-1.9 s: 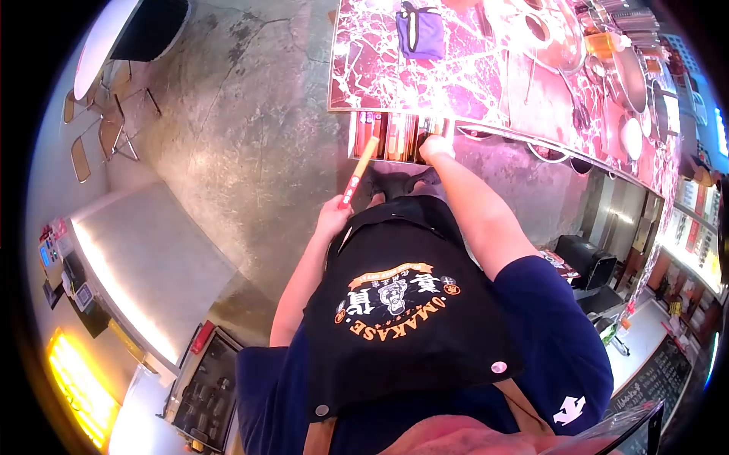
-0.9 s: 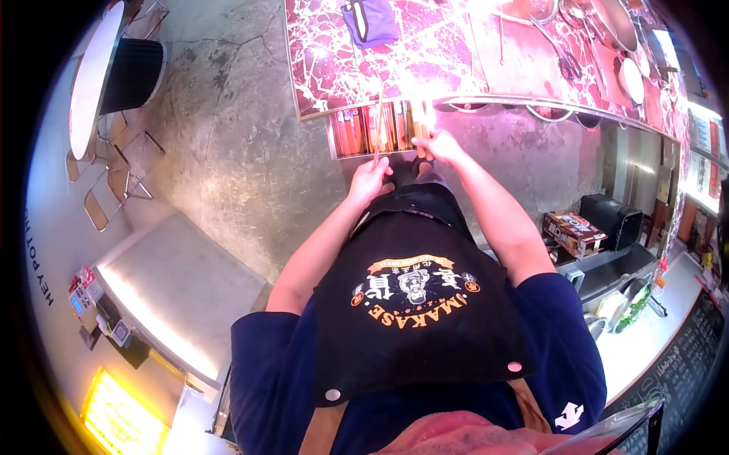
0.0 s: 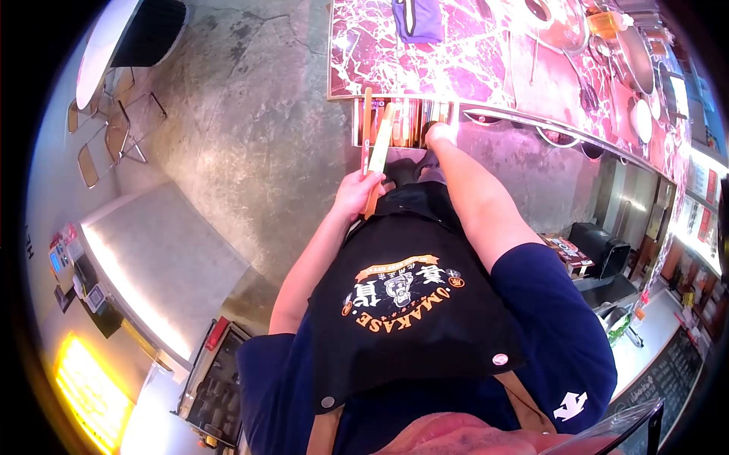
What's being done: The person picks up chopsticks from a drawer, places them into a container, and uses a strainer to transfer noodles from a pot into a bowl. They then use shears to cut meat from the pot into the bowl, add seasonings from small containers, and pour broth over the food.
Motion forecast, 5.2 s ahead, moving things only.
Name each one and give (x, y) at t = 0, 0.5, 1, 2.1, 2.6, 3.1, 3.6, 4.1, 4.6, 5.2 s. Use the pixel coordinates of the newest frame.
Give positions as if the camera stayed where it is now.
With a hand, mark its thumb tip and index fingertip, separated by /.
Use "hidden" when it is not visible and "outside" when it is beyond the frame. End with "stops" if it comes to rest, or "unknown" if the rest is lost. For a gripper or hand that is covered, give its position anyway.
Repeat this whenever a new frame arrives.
bunch of paper-wrapped chopsticks: (375, 148) (376, 143) (418, 120) (537, 70) outside outside stops
left hand: (379, 173)/(383, 177) (382, 167)/(386, 168) (423, 140)/(426, 145) (532, 97)/(530, 102) (412, 139)/(410, 135) (376, 118)/(370, 116) (381, 118)/(376, 119) (376, 117)/(376, 123) (360, 116)/(367, 120) (374, 126)/(368, 127)
right hand: (435, 126)/(438, 124) (432, 134)/(434, 133) (493, 198)/(491, 198) (533, 56)/(523, 59) outside (530, 104)/(527, 104) (521, 168)/(520, 169) unknown

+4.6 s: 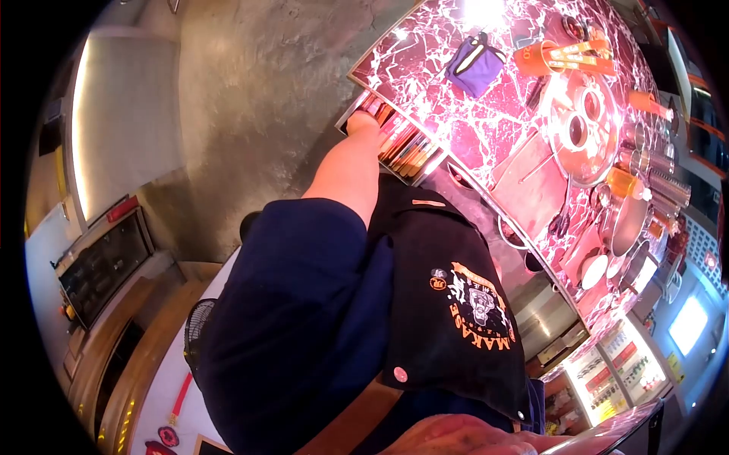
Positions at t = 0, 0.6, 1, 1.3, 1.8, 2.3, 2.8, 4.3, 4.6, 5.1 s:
chopsticks in a yellow-orange wrapper: hidden hidden hidden hidden (368, 124) (376, 144) (520, 142) hidden hidden hidden
left hand: (364, 108)/(367, 115) (369, 124)/(363, 121) (371, 126)/(371, 129) (375, 125)/(374, 113) (361, 140)/(362, 137) (376, 172)/(376, 171) (365, 140)/(362, 142) (417, 138)/(420, 134) (429, 206)/(432, 206) (432, 263)/(427, 254)
right hand: (479, 255)/(480, 254) (463, 254)/(460, 252) (462, 248)/(461, 246) (461, 243)/(461, 240) (637, 163)/(638, 156) (367, 144)/(373, 156) (518, 151)/(510, 146) (568, 284)/(564, 279) (582, 277)/(584, 273) (560, 275)/(551, 273)

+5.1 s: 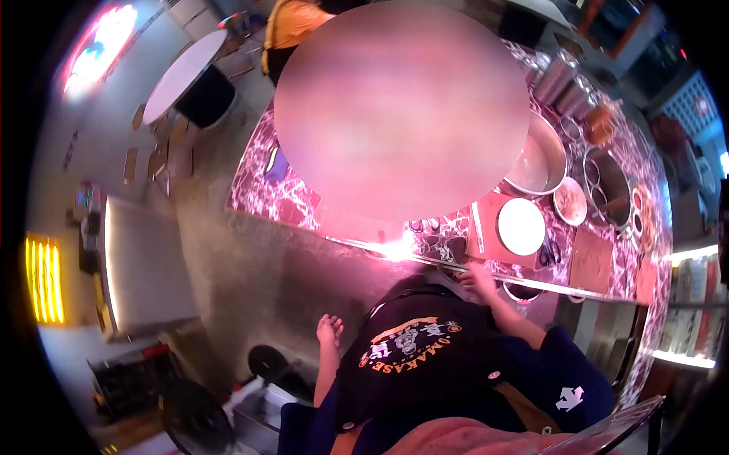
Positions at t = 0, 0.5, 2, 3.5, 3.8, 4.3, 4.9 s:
wooden-handled mesh strainer: hidden outside (382, 422) (602, 410) (589, 427) (589, 427) (605, 296)
long black cooking chopsticks: hidden hidden hidden outside outside outside (646, 376)
left hand: (329, 319)/(328, 314) (391, 410)/(398, 409) (442, 445)/(443, 440) (590, 406)/(592, 403) (583, 416)/(587, 413) (586, 417)/(588, 413) (563, 351)/(566, 341)
right hand: (474, 264)/(464, 270) (381, 351)/(389, 351) (434, 419)/(421, 410) outside outside outside (642, 396)/(649, 382)

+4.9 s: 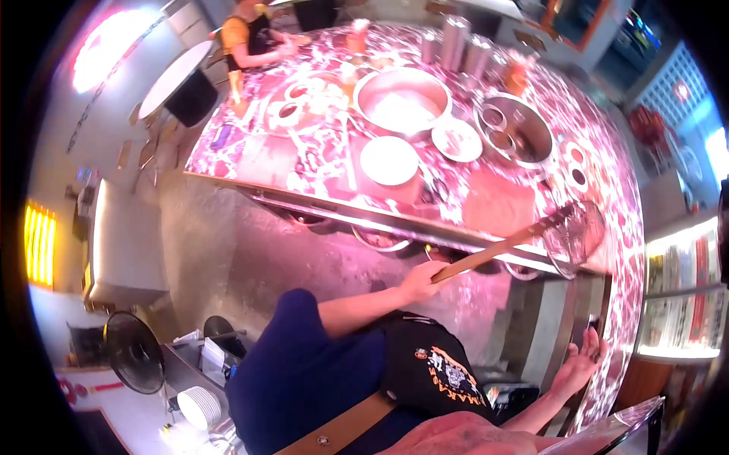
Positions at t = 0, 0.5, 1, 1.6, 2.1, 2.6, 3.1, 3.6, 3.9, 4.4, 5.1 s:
wooden-handled mesh strainer: (524, 235) (348, 124) (351, 75) (373, 90) (394, 101) (400, 106) (396, 112) (398, 111) (397, 108) (398, 110) (394, 113)
long black cooking chopsticks: (592, 330) (480, 126) (430, 73) (420, 80) (433, 93) (430, 96) (434, 93) (418, 100) (425, 95) (427, 98) (432, 87)
left hand: (449, 280)/(451, 267) (344, 210)/(340, 200) (352, 141)/(345, 134) (366, 136)/(357, 133) (372, 124)/(365, 123) (390, 116)/(397, 122) (392, 117)/(399, 121) (392, 115)/(399, 119) (390, 112)/(397, 116) (391, 116)/(397, 120) (390, 118)/(397, 123)
right hand: (589, 361)/(601, 343) (524, 143)/(521, 144) (438, 58)/(435, 62) (420, 63)/(421, 72) (443, 82)/(439, 88) (433, 101)/(431, 100) (432, 95)/(430, 95) (423, 99)/(421, 99) (427, 93)/(425, 93) (429, 91)/(428, 92) (432, 89)/(430, 88)

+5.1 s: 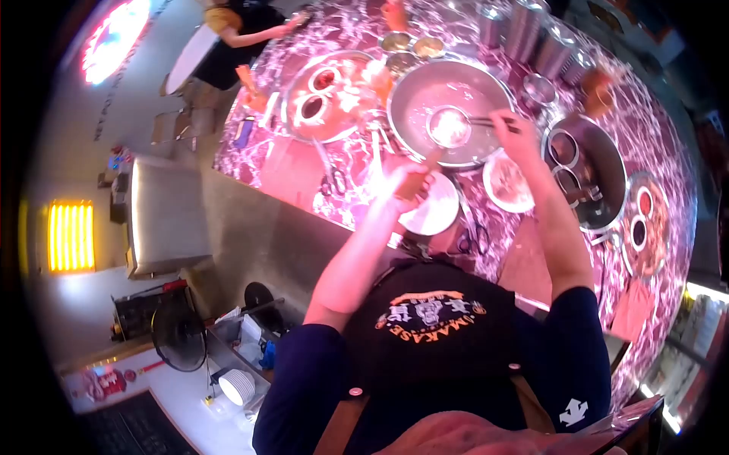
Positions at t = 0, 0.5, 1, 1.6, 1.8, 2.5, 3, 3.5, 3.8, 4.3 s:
long black cooking chopsticks: (490, 122) (484, 126) (477, 134) (478, 135) (494, 139) (487, 129) (497, 132) (484, 147) (549, 160) (543, 167)
left hand: (425, 168)/(434, 172) (426, 168)/(439, 171) (431, 166)/(439, 168) (428, 163)/(436, 167) (427, 164)/(434, 167) (435, 167)/(446, 169) (431, 168)/(438, 171) (427, 166)/(433, 169) (400, 230)/(406, 217) (410, 198)/(417, 199)
right hand: (489, 126)/(487, 122) (492, 119)/(490, 116) (482, 127)/(481, 127) (482, 132)/(481, 129) (490, 133)/(490, 131) (491, 119)/(491, 120) (500, 125)/(499, 126) (492, 142)/(490, 138) (600, 165)/(588, 163) (604, 193)/(592, 188)

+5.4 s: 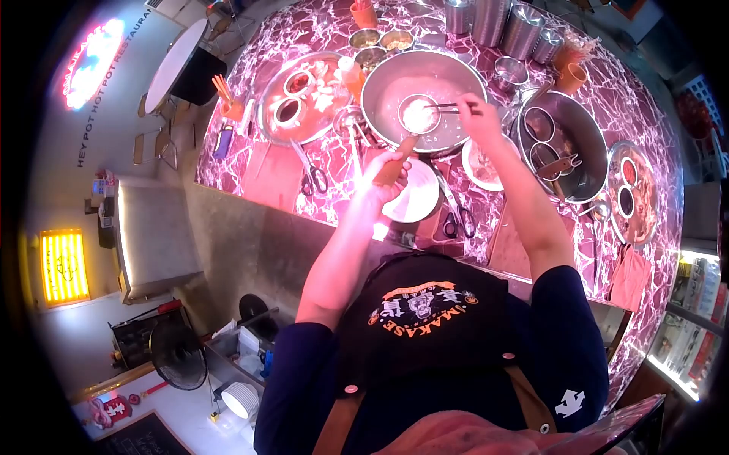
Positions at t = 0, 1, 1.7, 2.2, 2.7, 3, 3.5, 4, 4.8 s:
wooden-handled mesh strainer: (407, 146) (414, 146) (414, 142) (412, 144) (418, 149) (414, 145) (404, 144) (373, 142) (381, 132)
long black cooking chopsticks: (451, 108) (455, 117) (443, 118) (461, 116) (486, 131) (488, 143) (500, 184) (483, 204) (469, 159)
left hand: (400, 155)/(410, 155) (402, 150)/(417, 154) (401, 150)/(411, 153) (399, 152)/(402, 154) (395, 181)/(400, 185) (391, 147)/(399, 150) (393, 154)/(396, 155) (331, 188)/(346, 180) (378, 145)/(385, 141)
right hand: (448, 113)/(446, 111) (457, 112)/(456, 111) (445, 112)/(444, 111) (471, 109)/(470, 110) (494, 136)/(495, 134) (498, 149)/(497, 147) (520, 199)/(514, 192) (529, 271)/(520, 257) (527, 197)/(517, 188)

